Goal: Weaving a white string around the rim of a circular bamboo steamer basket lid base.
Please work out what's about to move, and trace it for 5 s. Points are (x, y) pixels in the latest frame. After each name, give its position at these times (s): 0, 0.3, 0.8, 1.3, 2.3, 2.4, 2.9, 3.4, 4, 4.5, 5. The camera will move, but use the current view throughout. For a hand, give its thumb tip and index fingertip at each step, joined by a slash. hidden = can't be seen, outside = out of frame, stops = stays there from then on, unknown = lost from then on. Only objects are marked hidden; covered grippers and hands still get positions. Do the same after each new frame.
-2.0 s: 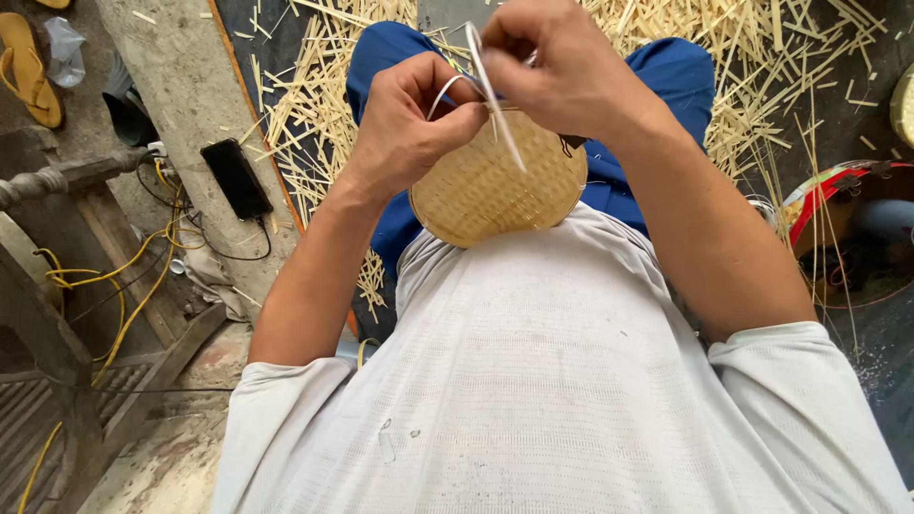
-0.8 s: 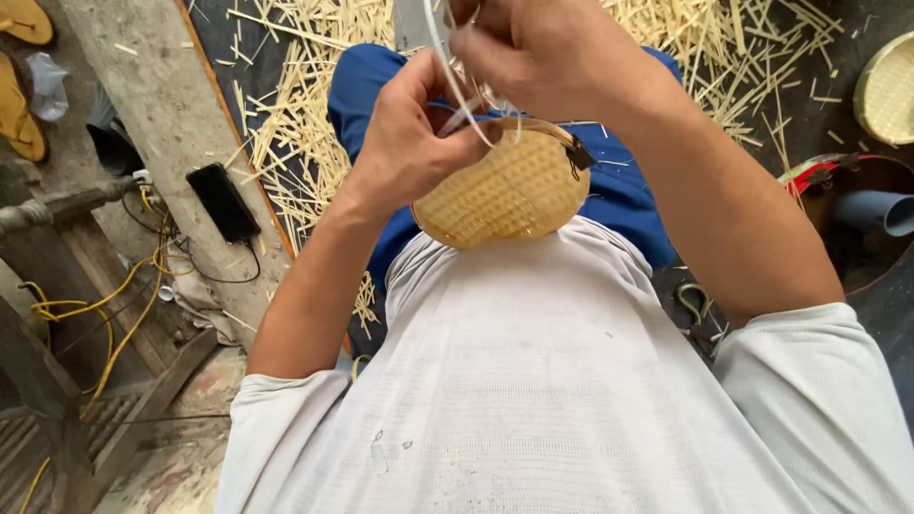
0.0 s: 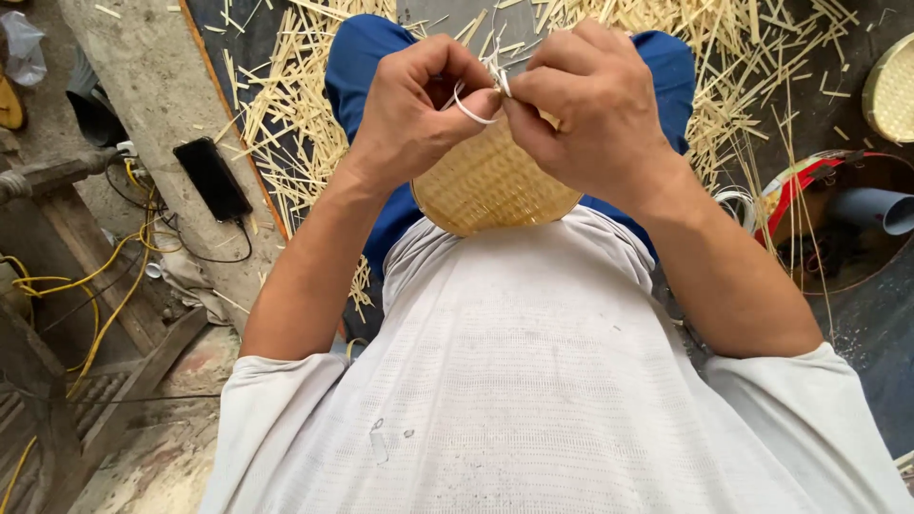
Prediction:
round woven bamboo lid: (497, 164) (492, 161) (503, 163) (501, 166) (512, 167) (502, 168) (500, 167) (498, 164) (515, 172) (537, 181) (526, 182)
white plastic string: (480, 103) (489, 106) (519, 96) (510, 99) (502, 80) (501, 73) (504, 81) (499, 132) (508, 103) (566, 76) (531, 85)
black binder clip: hidden hidden hidden hidden hidden hidden hidden hidden hidden (603, 190) (595, 166)
left hand: (495, 97)/(481, 91) (503, 95)/(482, 87) (500, 94)/(501, 95) (502, 89)/(502, 87) (490, 93)/(504, 80) (488, 89)/(502, 78) (483, 97)/(508, 81) (477, 93)/(502, 78) (519, 120)/(510, 90) (552, 134)/(555, 111) (531, 127)/(530, 109)
right hand: (518, 110)/(527, 106) (510, 131)/(528, 124) (555, 107)/(542, 100) (531, 95)/(532, 92) (517, 66)/(533, 71) (523, 98)/(529, 96) (518, 110)/(521, 116) (500, 174)/(534, 185) (539, 95)/(537, 89) (545, 104)/(541, 107) unknown

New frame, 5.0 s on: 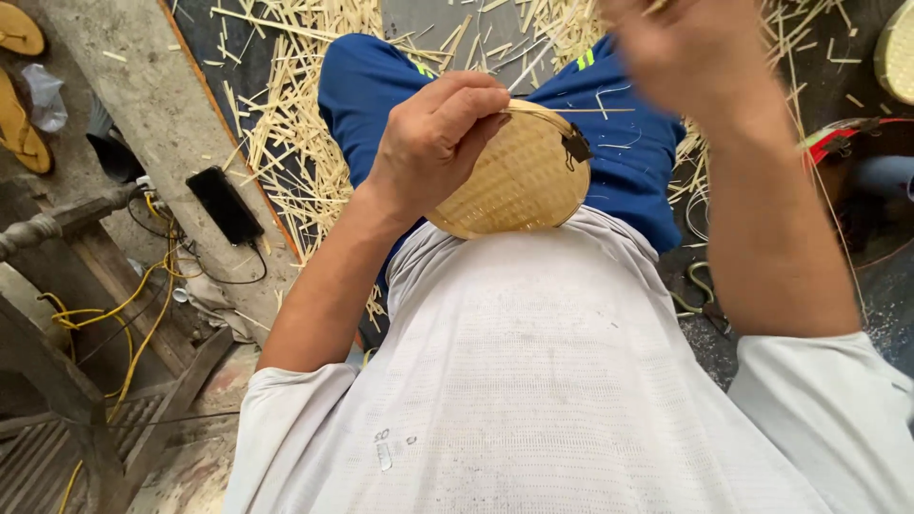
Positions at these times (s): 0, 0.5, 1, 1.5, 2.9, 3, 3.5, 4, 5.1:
round woven bamboo lid: (507, 170) (495, 159) (492, 165) (497, 147) (501, 164) (501, 164) (505, 174) (507, 176) (514, 158)
white plastic string: (502, 72) (468, 85) hidden hidden hidden hidden hidden hidden hidden
black binder clip: (576, 147) (546, 105) hidden hidden hidden hidden hidden hidden hidden
left hand: (507, 114)/(501, 96) (466, 99)/(469, 78) (479, 67)/(486, 67) (482, 26)/(479, 51) (480, 60)/(470, 83) (484, 66)/(475, 86) (493, 94)/(474, 101) (493, 97)/(473, 98) (461, 94)/(495, 71)

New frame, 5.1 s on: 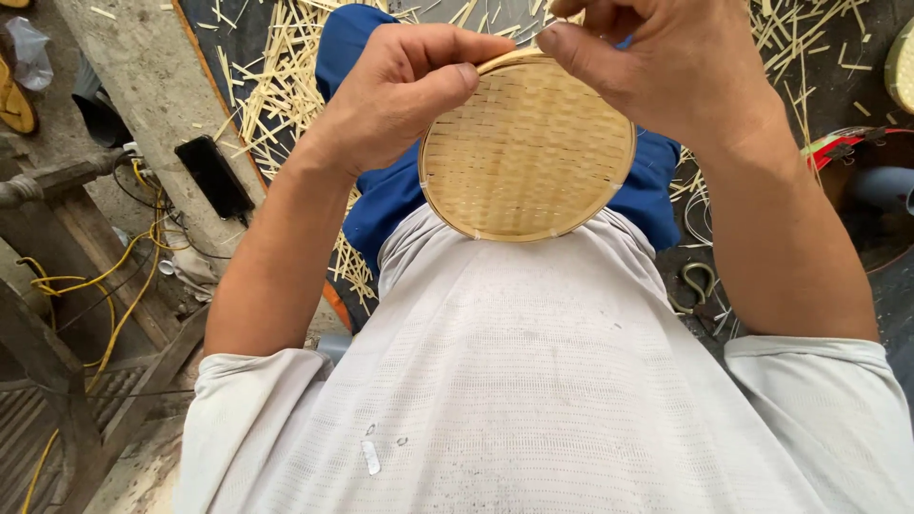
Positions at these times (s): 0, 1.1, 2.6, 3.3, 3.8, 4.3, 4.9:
round woven bamboo lid: (526, 146) (511, 151) (500, 149) (499, 153) (501, 157) (505, 158) (507, 163)
white plastic string: hidden hidden hidden hidden (498, 28) (506, 29) (497, 48)
thin metal needle: hidden hidden hidden hidden (499, 34) (506, 32) (497, 53)
left hand: (475, 74)/(512, 52) (484, 66)/(493, 68) (479, 66)/(485, 65) (480, 67)/(483, 65) (487, 76)/(487, 69) (491, 83)/(492, 75) (489, 83)/(481, 76)
right hand: (559, 35)/(570, 28) (535, 53)/(524, 57) unknown

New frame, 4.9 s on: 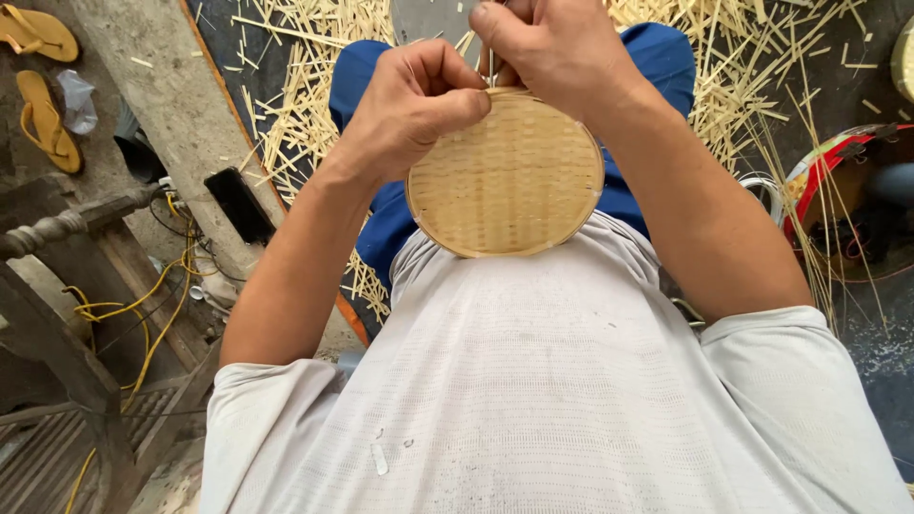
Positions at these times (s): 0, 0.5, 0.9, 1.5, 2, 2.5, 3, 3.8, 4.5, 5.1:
round woven bamboo lid: (504, 173) (505, 169) (484, 155) (504, 163) (503, 165) (486, 153) (491, 149) (513, 173) (515, 170) (506, 165)
white plastic string: (490, 64) (464, 18) (484, 32) (515, 54) (515, 58) (464, 55) (454, 46) (437, 99) (476, 89) (476, 105)
thin metal needle: (490, 69) (512, 127) (510, 108) (506, 80) (502, 50) (464, 115) (479, 161) hidden hidden hidden
left hand: (483, 98)/(476, 91) (479, 96)/(467, 87) (464, 80)/(469, 64) (482, 95)/(487, 66) (486, 101)/(491, 68) (459, 87)/(461, 73) (455, 82)/(457, 68) (502, 117)/(471, 27) (505, 109)/(479, 16) (494, 105)/(485, 91)
right hand: (479, 4)/(492, 45) (474, 38)/(477, 54) (486, 109)/(491, 95) outside/(528, 13) outside/(505, 21) (520, 67)/(518, 63) (496, 179)/(519, 187) (444, 86)/(436, 72) (523, 76)/(520, 59) (536, 65)/(539, 70)

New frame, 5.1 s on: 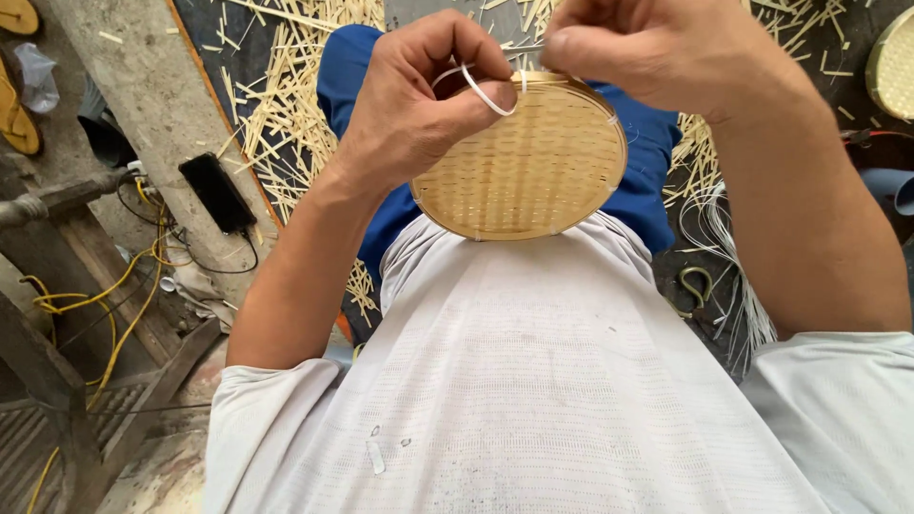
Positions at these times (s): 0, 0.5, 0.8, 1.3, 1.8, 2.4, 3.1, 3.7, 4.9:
round woven bamboo lid: (518, 157) (520, 158) (538, 160) (513, 152) (518, 158) (512, 161) (519, 164) (519, 164) (526, 167)
white plastic string: (488, 94) (496, 70) (536, 95) (511, 72) (511, 92) (510, 97) (522, 101) (527, 90) (530, 85)
left hand: (508, 94)/(498, 80) (518, 78)/(513, 58) (554, 109)/(544, 82) (526, 81)/(511, 73) (509, 96)/(497, 83) (505, 98)/(499, 89) (508, 99)/(505, 96) (501, 103)/(512, 84) (499, 114)/(514, 95)
right hand: (552, 53)/(553, 59) (540, 46)/(553, 54) (565, 92)/(578, 81) (565, 100)/(583, 86) (537, 105)/(551, 106) (525, 120)/(536, 122) (527, 100)/(531, 93) (533, 79)/(533, 84) unknown

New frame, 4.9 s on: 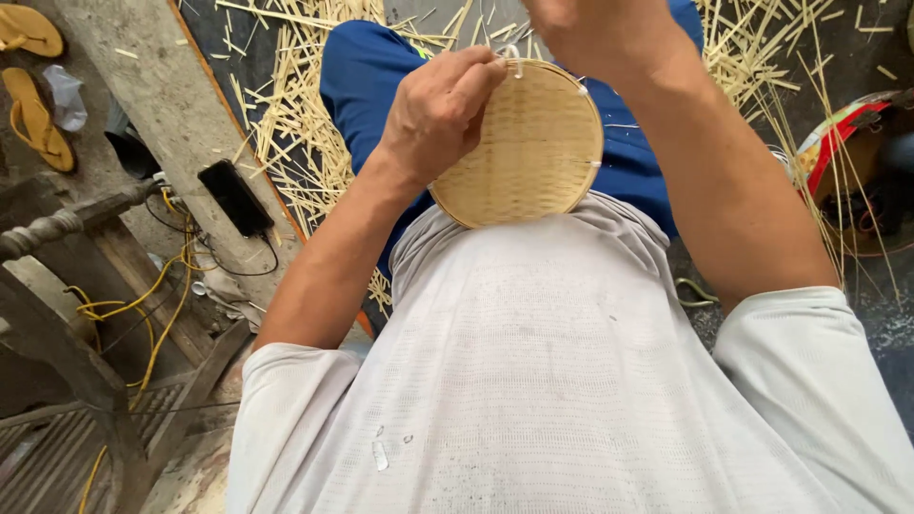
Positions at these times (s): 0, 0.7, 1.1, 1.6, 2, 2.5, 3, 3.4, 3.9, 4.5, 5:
round woven bamboo lid: (514, 144) (522, 147) (510, 152) (502, 150) (510, 156) (538, 160) (545, 156) (530, 177) (487, 146) (452, 107) (505, 124)
white plastic string: (513, 57) (508, 55) (490, 85) (494, 98) (495, 94) (537, 55) (560, 67) hidden hidden hidden hidden
snips with olive loop handles: (695, 294) (695, 294) (695, 294) (695, 294) (695, 294) (695, 294) (695, 294) (695, 294) (695, 294) (689, 285) (653, 320)
left hand: (483, 90)/(496, 69) (492, 86)/(504, 67) (480, 87)/(499, 55) (480, 92)/(503, 58) (501, 93)/(505, 66) (547, 121)/(531, 63) (545, 110)/(543, 87) (512, 107)/(523, 93) (466, 80)/(475, 59) (422, 22)/(413, 22) (473, 91)/(482, 43)

